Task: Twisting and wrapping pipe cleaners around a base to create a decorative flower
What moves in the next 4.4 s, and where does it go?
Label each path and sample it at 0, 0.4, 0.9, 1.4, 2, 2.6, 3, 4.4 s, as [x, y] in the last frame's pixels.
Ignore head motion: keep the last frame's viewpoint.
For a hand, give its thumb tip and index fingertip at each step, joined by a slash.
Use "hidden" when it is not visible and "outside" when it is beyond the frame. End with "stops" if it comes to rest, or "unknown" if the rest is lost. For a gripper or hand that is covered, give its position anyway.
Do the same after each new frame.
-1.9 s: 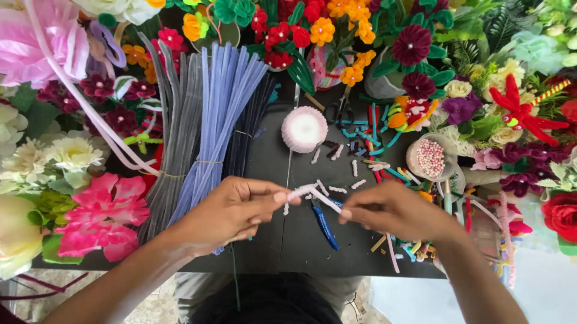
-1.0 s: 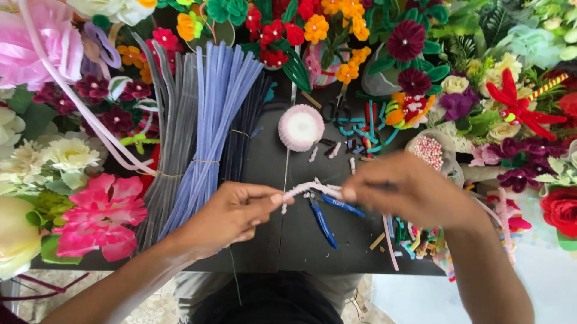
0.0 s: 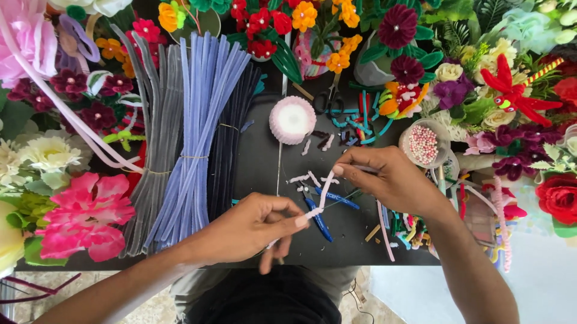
pale pink twisted pipe cleaner: [319, 210] [321, 211] [314, 204] [300, 184] [305, 191] [312, 210] [292, 177] [311, 221]
left hand: [302, 224]/[310, 232] [310, 219]/[320, 229] [300, 207]/[322, 210] [287, 194]/[309, 188] [283, 202]/[305, 195] [292, 219]/[316, 204] [274, 192]/[295, 177] [293, 233]/[318, 222]
right hand: [338, 165]/[330, 173] [333, 173]/[332, 173] [343, 196]/[337, 203] [349, 206]/[346, 213] [348, 193]/[340, 198] [337, 185]/[337, 195] [347, 195]/[341, 201] [336, 183]/[335, 194]

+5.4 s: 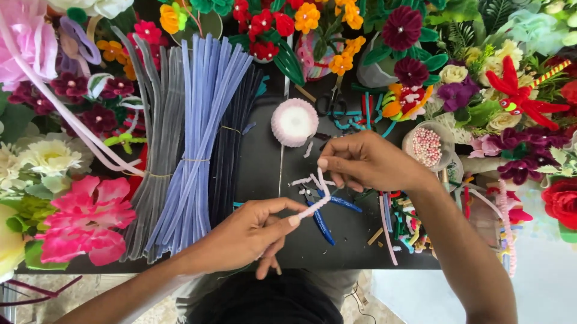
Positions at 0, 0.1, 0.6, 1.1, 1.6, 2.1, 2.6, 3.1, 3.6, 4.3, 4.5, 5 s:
pale pink twisted pipe cleaner: [310, 210] [313, 209] [323, 196] [322, 207] [308, 191] [306, 198] [325, 229] [306, 193] [319, 229] [316, 211] [324, 240] [312, 209]
thin green floral wire: [225, 276] [247, 273] [247, 277] [235, 286] [234, 283] [232, 286] [228, 299] [241, 290] [227, 298] [233, 296] [221, 300] [227, 292]
left hand: [300, 221]/[317, 221] [305, 218]/[319, 215] [315, 208]/[325, 205] [315, 212]/[330, 215] [300, 196]/[316, 199] [301, 203]/[317, 196] [315, 237]/[335, 232] [301, 200]/[315, 195] [313, 236]/[328, 238] [305, 222]/[324, 219] [315, 246]/[332, 252] [301, 214]/[317, 221]
right hand: [321, 165]/[326, 181] [321, 163]/[324, 179] [327, 168]/[327, 172] [337, 194]/[340, 206] [334, 193]/[340, 206] [329, 192]/[328, 198] [330, 200]/[335, 210] [328, 194]/[325, 200] [331, 208]/[329, 214] [336, 198]/[330, 205] [341, 219]/[339, 227] [331, 202]/[326, 200]

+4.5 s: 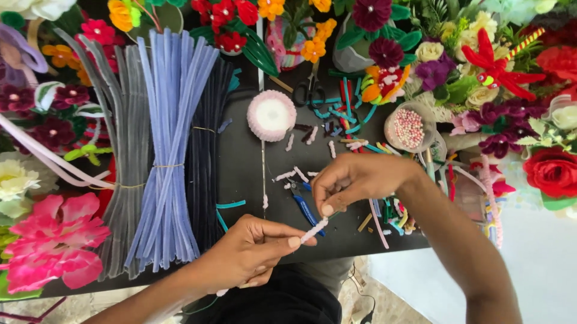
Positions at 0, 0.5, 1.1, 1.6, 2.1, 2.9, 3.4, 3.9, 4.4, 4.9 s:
pale pink twisted pipe cleaner: [309, 234] [296, 203] [297, 201] [302, 209] [304, 213] [300, 214] [304, 215] [309, 215] [315, 212] [308, 209]
thin green floral wire: [207, 308] [215, 298] [217, 302] [225, 306] [209, 303] [220, 303] [200, 306] [200, 310] [200, 313] [200, 317]
left hand: [300, 241]/[319, 244] [285, 209]/[302, 214] [286, 210]/[303, 210] [292, 216]/[310, 214] [292, 220]/[309, 224] [285, 226]/[305, 229] [286, 227]/[308, 243] [291, 228]/[285, 269] [287, 243]/[295, 267] [253, 223]/[268, 234]
right hand: [324, 211]/[324, 219] [313, 195]/[308, 193] [313, 187]/[305, 187] [321, 197]/[308, 196] [322, 210]/[312, 209] [333, 208]/[316, 198] [340, 198]/[324, 191] [350, 195]/[332, 190] [363, 183]/[346, 177] [361, 205]/[356, 197]

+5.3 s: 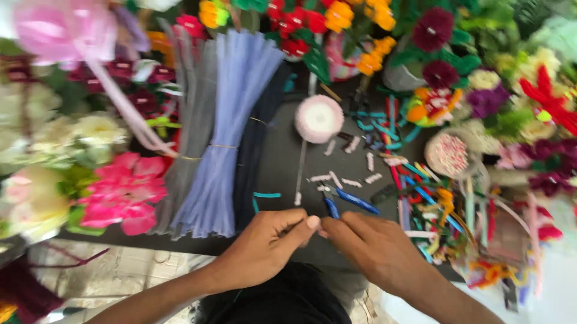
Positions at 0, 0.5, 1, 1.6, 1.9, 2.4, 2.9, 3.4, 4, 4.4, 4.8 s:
pale pink twisted pipe cleaner: [321, 229] [346, 233] [370, 190] [352, 200] [351, 200] [336, 212] [344, 203] [340, 199] [329, 183] [333, 167] [333, 161]
thin green floral wire: [237, 297] [287, 234] outside [34, 55] [62, 70] [76, 91] [90, 114] stops
left hand: [317, 220]/[289, 245] [258, 223]/[215, 243] outside/[1, 135] [44, 100]/[26, 61] [65, 87]/[21, 53] [332, 206]/[344, 199] [327, 175]/[334, 172] [339, 157]/[348, 158] [315, 127]/[330, 133] [320, 110]/[333, 117] [308, 73]/[318, 77]
right hand: [326, 241]/[323, 229] [358, 244]/[350, 235] [380, 198]/[369, 209] [357, 206]/[350, 213] [355, 210]/[349, 206] [339, 215]/[339, 206] [339, 200]/[338, 191] [342, 215]/[330, 217] [338, 223]/[329, 227] [345, 213]/[334, 221] [357, 227]/[349, 237]

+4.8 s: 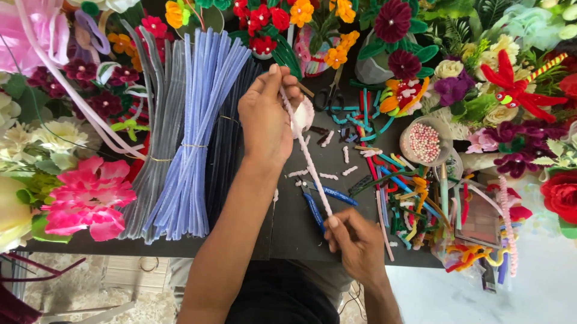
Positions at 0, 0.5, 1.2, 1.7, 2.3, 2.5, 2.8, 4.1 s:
pale pink twisted pipe cleaner: [306, 153] [311, 168] [308, 192] [294, 213] [330, 210] [332, 206] [340, 204] [332, 207]
pink pipe-cleaner-wrapped cup base: [302, 113] [302, 113] [302, 113] [302, 113] [302, 113] [298, 118] [313, 144] [310, 141]
left hand: [276, 67]/[286, 70] [272, 71]/[280, 75] [301, 124]/[317, 129] [309, 141]/[321, 146] [310, 137]/[272, 93] [313, 134]/[284, 99] [324, 150]/[310, 125] [326, 151]/[312, 124]
right hand: [332, 218]/[326, 228] [345, 243]/[338, 253] [367, 234]/[347, 223] [306, 177]/[305, 180] [332, 179]/[329, 181] [333, 180]/[329, 176] [342, 178]/[342, 169] [326, 169]/[323, 166]

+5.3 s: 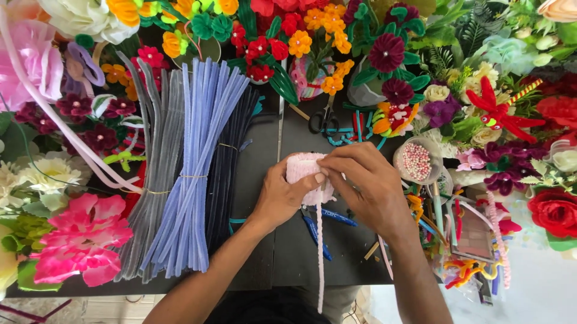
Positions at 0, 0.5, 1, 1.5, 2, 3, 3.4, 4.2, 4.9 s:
pale pink twisted pipe cleaner: [320, 236] [320, 235] [321, 235] [320, 231] [339, 261] [367, 247] [368, 247] [352, 193] [322, 174]
pink pipe-cleaner-wrapped cup base: [307, 176] [309, 177] [310, 179] [311, 179] [294, 160] [314, 173] stops
left hand: [325, 175]/[319, 166] [324, 178]/[318, 173] [325, 182]/[318, 177] [326, 183]/[319, 170] [299, 158]/[296, 153] [303, 157]/[317, 154] [312, 171]/[315, 155] [314, 170]/[314, 157] [304, 166]/[309, 155]
right hand: [324, 168]/[319, 167] [327, 171]/[322, 165] [325, 173]/[320, 171] [324, 170]/[320, 169] [311, 187]/[307, 192] [336, 183]/[331, 181] [337, 183]/[330, 181] [337, 187]/[340, 167] [324, 189]/[322, 181]

